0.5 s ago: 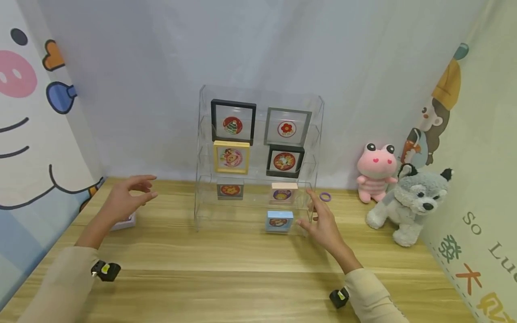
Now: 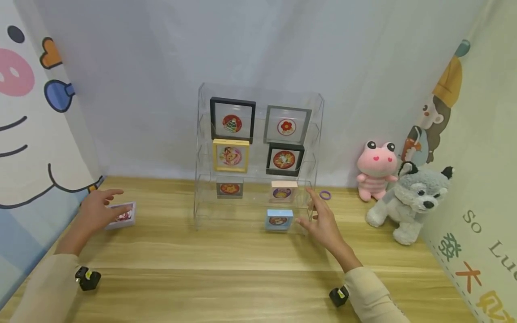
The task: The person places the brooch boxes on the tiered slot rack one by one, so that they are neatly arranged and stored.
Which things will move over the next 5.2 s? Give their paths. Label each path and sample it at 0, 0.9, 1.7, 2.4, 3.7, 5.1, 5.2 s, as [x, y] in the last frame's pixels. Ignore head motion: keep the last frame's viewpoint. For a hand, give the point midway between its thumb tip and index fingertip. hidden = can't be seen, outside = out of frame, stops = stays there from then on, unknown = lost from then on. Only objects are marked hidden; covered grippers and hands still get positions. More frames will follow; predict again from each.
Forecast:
lavender brooch box with red brooch: [122, 214] [122, 214] [127, 219] [128, 219] [141, 214] [230, 206] [233, 209]
left hand: [133, 197] [132, 210] [130, 212] [131, 215] [142, 207] [225, 203] [228, 205]

